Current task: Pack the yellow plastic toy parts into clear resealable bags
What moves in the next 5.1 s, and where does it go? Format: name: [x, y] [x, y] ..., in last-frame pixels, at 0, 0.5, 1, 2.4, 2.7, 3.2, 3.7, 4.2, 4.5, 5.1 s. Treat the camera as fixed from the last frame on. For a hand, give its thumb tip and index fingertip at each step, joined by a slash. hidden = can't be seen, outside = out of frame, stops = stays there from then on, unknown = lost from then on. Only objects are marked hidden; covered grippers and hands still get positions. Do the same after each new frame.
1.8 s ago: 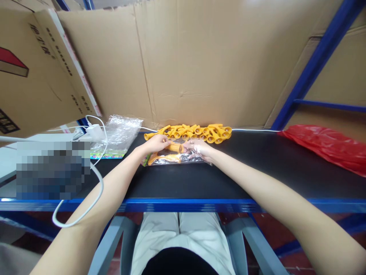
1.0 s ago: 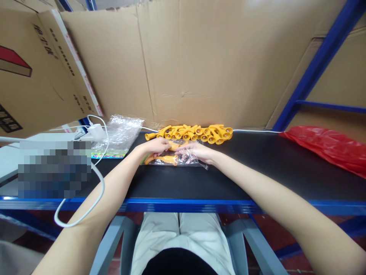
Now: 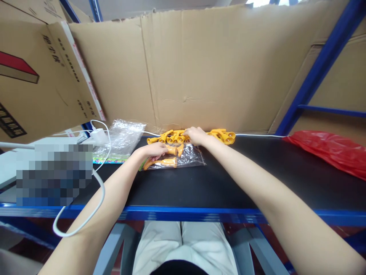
yellow plastic toy leg: [188, 136] [186, 125] [202, 154] [188, 157] [180, 157] [179, 154] [174, 153] stops
yellow plastic toy leg: hidden hidden hidden hidden hidden hidden hidden [178, 139] [178, 139] [190, 118]
left hand: [169, 152]/[165, 156] [169, 152]/[166, 155] [170, 151]/[168, 155] [164, 143]/[158, 154] [165, 143]/[160, 154] [165, 144]/[158, 154] [163, 145]/[157, 156] stops
right hand: [188, 139]/[183, 137] [188, 128]/[185, 123] [201, 157]/[201, 156] [196, 153]/[194, 153] [192, 157]/[193, 160] [188, 156]/[195, 161] [193, 135]/[190, 132] [182, 145]/[174, 138] [180, 149]/[175, 143] [188, 119]/[189, 115]

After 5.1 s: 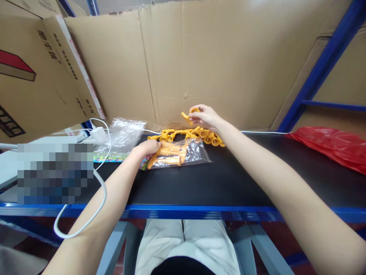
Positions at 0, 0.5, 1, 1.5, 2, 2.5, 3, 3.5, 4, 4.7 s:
clear resealable bag with colorful header: [175, 155] [176, 156] [177, 156] [177, 156] [178, 157] [179, 157] [180, 159] [180, 158] [180, 158] [181, 165]
yellow plastic toy leg: [191, 115] [213, 139] [202, 155] [196, 153] [189, 155] [184, 156] [177, 156] [175, 155] hidden hidden
left hand: [162, 143]/[156, 155] [162, 143]/[156, 155] [163, 143]/[157, 155] [163, 144]/[158, 154] [169, 141]/[163, 155] [173, 140]/[165, 155] [177, 151]/[165, 156] [175, 150]/[165, 156] [174, 149]/[173, 140] [176, 145]/[173, 151]
right hand: [189, 116]/[190, 112] [209, 144]/[210, 141] [208, 152]/[201, 147] [204, 154]/[201, 154] [192, 156]/[194, 155] [185, 157]/[189, 160] [185, 158]/[186, 160] [184, 156]/[182, 156] [199, 143]/[195, 148] [200, 140]/[210, 147]

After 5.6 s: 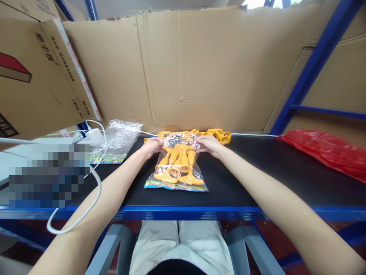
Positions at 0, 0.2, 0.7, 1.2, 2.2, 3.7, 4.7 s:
clear resealable bag with colorful header: [177, 164] [177, 166] [178, 165] [178, 167] [177, 165] [177, 168] [175, 172]
left hand: [164, 142]/[163, 142] [168, 146]/[167, 146] [164, 144]/[166, 142] [165, 145]/[166, 142] [160, 149]/[162, 149] [168, 142]/[168, 147] [170, 143]/[171, 148]
right hand: [194, 138]/[195, 142] [192, 147]/[192, 147] [193, 148]/[190, 148] [195, 148]/[190, 145] [197, 151]/[195, 151] [190, 140]/[193, 145] [184, 156]/[178, 153]

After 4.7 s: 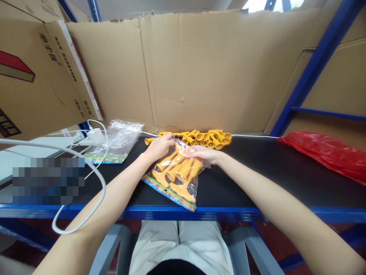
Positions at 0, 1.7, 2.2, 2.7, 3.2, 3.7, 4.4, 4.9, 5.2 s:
clear resealable bag with colorful header: [176, 173] [254, 141] [259, 142] [265, 144] [272, 146] stops
pile of yellow plastic toy parts: [193, 138] [193, 138] [193, 138] [193, 138] [192, 138] [191, 138] [196, 138] [206, 139] [213, 139]
left hand: [170, 143]/[171, 149] [166, 151]/[168, 151] [166, 152]/[168, 151] [166, 151]/[168, 151] [152, 141]/[148, 132] [161, 147]/[162, 138] [137, 146]/[131, 135] [134, 143]/[134, 137] [134, 139]/[134, 132]
right hand: [184, 157]/[179, 154] [247, 143]/[254, 141] unknown

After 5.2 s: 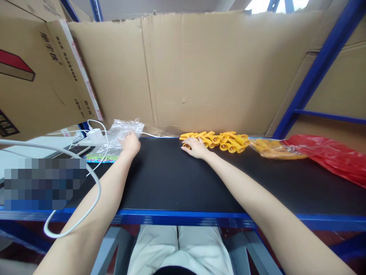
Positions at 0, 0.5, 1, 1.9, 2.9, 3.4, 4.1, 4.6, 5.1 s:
clear resealable bag with colorful header: [117, 141] [151, 128] [155, 144] [155, 149] [151, 146] [161, 145] [165, 148] [167, 147] [184, 152]
yellow plastic toy leg: hidden hidden [187, 137] [188, 132] [184, 149] [184, 145] [177, 152] [174, 147] [172, 150]
left hand: [134, 140]/[135, 133] [153, 137]/[164, 122] [155, 151]/[169, 148] [169, 154]/[165, 148] [172, 156]/[166, 157] [176, 151]/[173, 154] [162, 137]/[161, 138] [147, 144]/[146, 138] [159, 146]/[164, 146]
right hand: [182, 147]/[182, 144] [180, 149]/[185, 144] [182, 148]/[184, 144] [198, 133]/[198, 132] [193, 143]/[192, 140] [188, 144]/[188, 140] [183, 159]/[184, 156] [182, 156]/[181, 149] [184, 157]/[180, 150]

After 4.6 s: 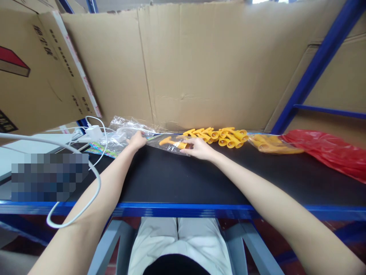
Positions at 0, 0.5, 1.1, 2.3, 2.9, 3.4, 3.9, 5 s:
clear resealable bag with colorful header: [166, 143] [182, 148] [178, 152] [168, 148] [170, 150] [172, 151] [177, 153] [179, 152]
yellow plastic toy leg: [173, 143] [171, 145] [169, 155] [161, 152] stops
yellow plastic toy leg: hidden hidden hidden [191, 141] [200, 130] [185, 144] [176, 147] [176, 146]
left hand: [146, 140]/[145, 135] [158, 143]/[163, 142] [170, 139]/[165, 130] [159, 138]/[155, 132] unknown
right hand: [181, 151]/[180, 145] [182, 152]/[179, 146] [182, 158]/[174, 152] [192, 145]/[194, 143] [206, 124]/[207, 124] [192, 141]/[192, 140] [186, 151]/[184, 144] [185, 139]/[184, 143]

